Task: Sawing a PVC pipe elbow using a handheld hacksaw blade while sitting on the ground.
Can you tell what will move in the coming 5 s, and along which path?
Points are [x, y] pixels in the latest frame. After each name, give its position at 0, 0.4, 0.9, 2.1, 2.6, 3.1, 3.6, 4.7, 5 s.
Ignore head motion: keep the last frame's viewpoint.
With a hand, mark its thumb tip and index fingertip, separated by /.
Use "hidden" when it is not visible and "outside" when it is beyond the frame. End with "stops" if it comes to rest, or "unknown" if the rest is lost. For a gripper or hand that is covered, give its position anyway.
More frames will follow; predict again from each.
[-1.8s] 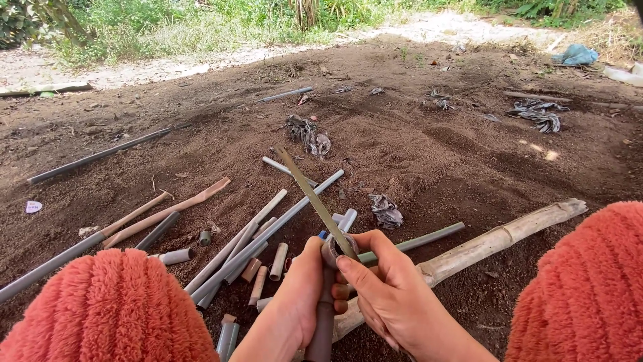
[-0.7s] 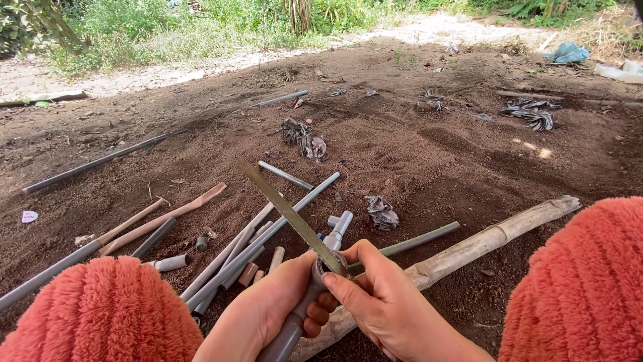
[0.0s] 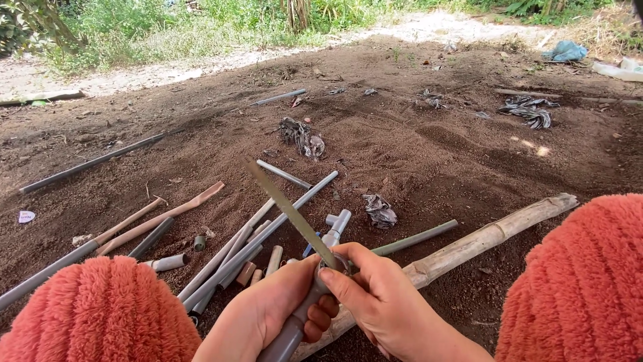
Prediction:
gray PVC elbow with pipe stub: [307, 300] [296, 302] [289, 278] [309, 258] [339, 288] [312, 268] [299, 253] [290, 255] [293, 247]
hacksaw blade: [304, 227] [285, 243] [305, 236] [300, 244] [324, 237] [330, 233] [349, 243] [330, 246] [341, 240]
left hand: [329, 252]/[326, 292] [322, 263]/[311, 298] [297, 230]/[315, 251] [284, 225]/[300, 240] [329, 240]/[347, 253] [300, 260]/[315, 259] [272, 229]/[284, 225] [293, 230]/[298, 223] [309, 235]/[297, 230]
right hand: [326, 279]/[316, 271] [324, 295]/[306, 274] [332, 271]/[315, 242] [320, 285]/[311, 231] [336, 270]/[319, 232] [347, 256]/[322, 241] [359, 249]/[340, 260] [337, 265]/[332, 237] [343, 261]/[342, 224]

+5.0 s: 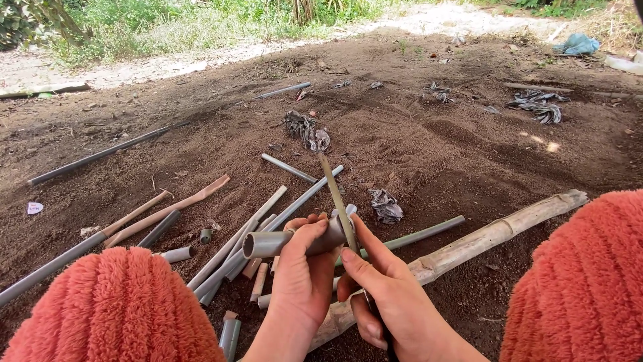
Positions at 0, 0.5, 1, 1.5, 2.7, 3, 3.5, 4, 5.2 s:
gray PVC elbow with pipe stub: [299, 239] [305, 245] [293, 240] [296, 237] [290, 236] [287, 231] [289, 230] [286, 233] [291, 231]
hacksaw blade: [349, 233] [360, 222] [344, 230] [344, 231] [339, 239] [340, 235] stops
left hand: [316, 228]/[304, 223] [325, 229]/[307, 230] [308, 223]/[291, 222] [307, 213]/[299, 216] [318, 218]/[299, 218] [318, 215]/[302, 214] stops
right hand: [351, 254]/[350, 217] [367, 238]/[349, 229] [352, 251]/[333, 216] [354, 251]/[337, 218] [343, 260]/[340, 219] stops

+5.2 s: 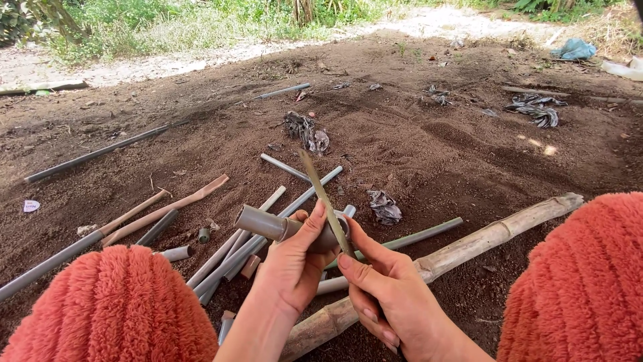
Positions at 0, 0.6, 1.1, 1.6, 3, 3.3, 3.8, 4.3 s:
gray PVC elbow with pipe stub: [291, 230] [299, 240] [292, 238] [300, 235] [294, 237] [293, 233] [302, 240] [296, 239]
hacksaw blade: [340, 233] [347, 236] [348, 235] [351, 237] [345, 235] [343, 235] [357, 235] [316, 256]
left hand: [316, 211]/[308, 217] [318, 220]/[307, 222] [321, 218]/[313, 223] [322, 217]/[307, 219] [322, 215]/[305, 221] [320, 215]/[308, 216] [305, 216]/[306, 224] [275, 222]/[300, 238]
right hand: [347, 258]/[338, 220] [354, 252]/[330, 226] [350, 256]/[338, 222] [356, 249]/[329, 230] [349, 258]/[334, 223] [348, 258]/[334, 225] [363, 244]/[341, 228] [330, 270]/[324, 235]

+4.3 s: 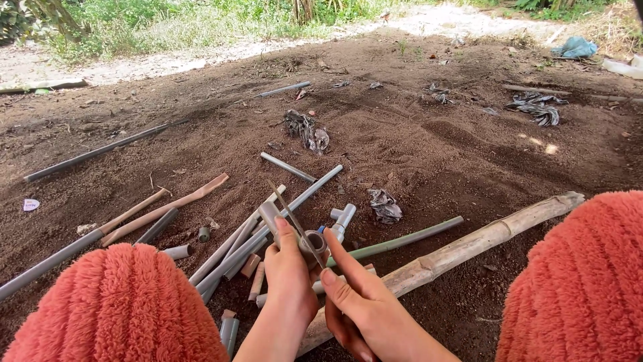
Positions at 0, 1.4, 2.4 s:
gray PVC elbow with pipe stub: [295, 239] [314, 245] [319, 252]
hacksaw blade: [315, 256] [303, 262] [311, 266]
left hand: [275, 222]/[300, 239] [284, 230]/[308, 235] [295, 242]/[314, 255]
right hand: [329, 270]/[324, 235] [318, 284]/[317, 242] [324, 288]/[318, 250]

